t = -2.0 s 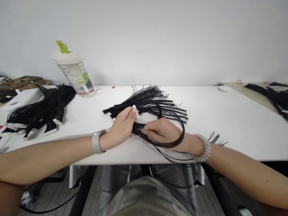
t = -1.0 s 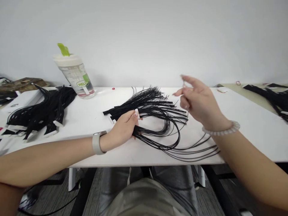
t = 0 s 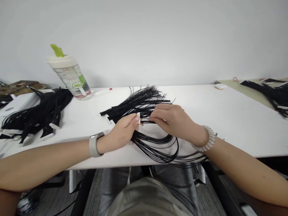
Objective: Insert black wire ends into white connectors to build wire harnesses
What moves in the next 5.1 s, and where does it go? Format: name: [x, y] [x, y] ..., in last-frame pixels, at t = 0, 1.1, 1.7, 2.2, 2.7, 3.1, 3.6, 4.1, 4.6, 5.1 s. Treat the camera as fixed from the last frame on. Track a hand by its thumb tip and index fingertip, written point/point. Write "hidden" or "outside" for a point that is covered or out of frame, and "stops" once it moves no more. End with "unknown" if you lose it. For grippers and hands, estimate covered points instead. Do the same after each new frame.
black wire harness with white connectors: [154, 140] [154, 133] [153, 139] [153, 143] [152, 132] [153, 134] [153, 136] [155, 137] [155, 138] [154, 136]
left hand: [140, 118]/[136, 130] [138, 113]/[136, 123] [135, 110]/[133, 121] [138, 112]/[134, 122] [138, 112]/[135, 123] [138, 113]/[136, 124] [140, 115]/[137, 127] [141, 116]/[137, 128] [141, 116]/[138, 128] [139, 114]/[135, 126]
right hand: [153, 117]/[152, 122] [154, 124]/[152, 113] [144, 132]/[150, 139] [143, 134]/[145, 138] unknown

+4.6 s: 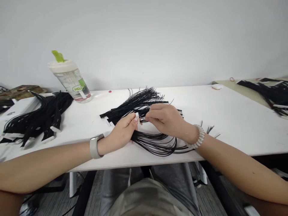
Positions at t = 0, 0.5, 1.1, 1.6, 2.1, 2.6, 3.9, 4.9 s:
black wire harness with white connectors: [153, 138] [152, 136] [149, 135] [150, 141] [150, 129] [151, 135] [152, 140] [153, 143]
left hand: [139, 118]/[137, 129] [138, 116]/[134, 128] [129, 110]/[129, 122] [132, 112]/[131, 123] [132, 112]/[131, 124] [135, 114]/[133, 127] [138, 116]/[135, 129] [140, 119]/[137, 131]
right hand: [148, 118]/[148, 123] [149, 114]/[150, 116] [147, 130]/[162, 135] [139, 134]/[146, 140] [164, 113]/[167, 118] [183, 82]/[182, 74] [149, 117]/[148, 120] [150, 119]/[148, 122]

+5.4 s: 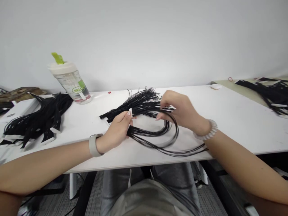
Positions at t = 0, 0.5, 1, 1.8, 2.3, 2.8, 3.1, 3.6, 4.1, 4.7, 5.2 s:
black wire harness with white connectors: [152, 133] [151, 142] [153, 143] [152, 144] [152, 146] [153, 145] [153, 141] [152, 135] [152, 138] [153, 139] [153, 140]
left hand: [133, 112]/[132, 124] [132, 113]/[132, 124] [134, 113]/[133, 125] [135, 113]/[133, 125] [135, 114]/[133, 125] [136, 114]/[135, 124] [137, 115]/[136, 124] [136, 115]/[133, 126] [137, 116]/[134, 128] [138, 117]/[134, 129] [139, 118]/[135, 130]
right hand: [154, 116]/[163, 112] [140, 136]/[146, 142] [143, 134]/[143, 138] [139, 136]/[145, 142] [137, 136]/[143, 141] [146, 136]/[149, 142] [149, 131]/[152, 136] [184, 83]/[183, 79] [151, 112]/[149, 114] [149, 116]/[151, 116] [147, 116]/[151, 117]

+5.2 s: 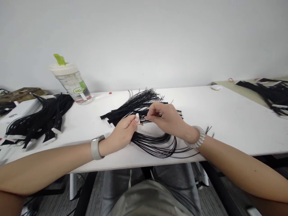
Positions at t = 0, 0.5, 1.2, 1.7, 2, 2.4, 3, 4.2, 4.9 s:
black wire harness with white connectors: [153, 140] [154, 140] [153, 140] [151, 128] [150, 134] [151, 142] [152, 133] [154, 142] [154, 143]
left hand: [140, 119]/[136, 130] [140, 119]/[136, 130] [140, 119]/[137, 130] [130, 110]/[133, 120] [130, 111]/[131, 121] [131, 113]/[131, 125] [134, 113]/[132, 125] [139, 118]/[136, 132] [140, 119]/[136, 132]
right hand: [148, 116]/[152, 117] [148, 117]/[152, 118] [151, 118]/[152, 116] [156, 115]/[168, 109] [148, 128]/[166, 131] [140, 135]/[150, 142] [157, 128]/[159, 132] [148, 118]/[150, 122] [148, 120]/[151, 125]

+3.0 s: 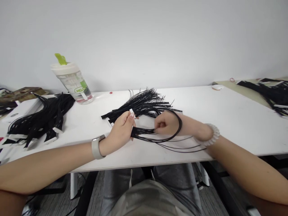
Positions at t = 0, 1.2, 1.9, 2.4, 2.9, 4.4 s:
black wire harness with white connectors: [153, 133] [155, 142] [155, 143] [155, 145] [154, 144] [155, 147]
left hand: [135, 113]/[133, 124] [140, 117]/[137, 131] [141, 119]/[137, 132] [142, 119]/[138, 132] [141, 118]/[138, 130] [144, 122]/[141, 135]
right hand: [158, 128]/[160, 132] [149, 118]/[151, 122] [149, 120]/[152, 124] [150, 121]/[151, 124] [154, 119]/[154, 124] [151, 124]/[156, 128]

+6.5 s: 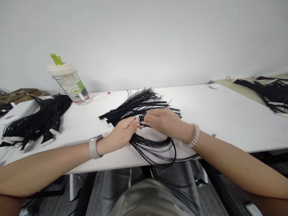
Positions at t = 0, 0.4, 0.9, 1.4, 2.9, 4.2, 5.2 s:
black wire harness with white connectors: [152, 143] [147, 126] [148, 142] [149, 142] [149, 131] [151, 138] [152, 141]
left hand: [139, 119]/[138, 130] [126, 109]/[128, 120] [126, 111]/[128, 122] [127, 111]/[129, 123] [128, 111]/[129, 124] [135, 117]/[134, 129] [137, 121]/[135, 132]
right hand: [148, 121]/[149, 123] [155, 111]/[172, 118] [137, 135]/[142, 140] [138, 134]/[147, 144] [177, 87]/[176, 84] [143, 117]/[148, 117] [144, 121]/[148, 121]

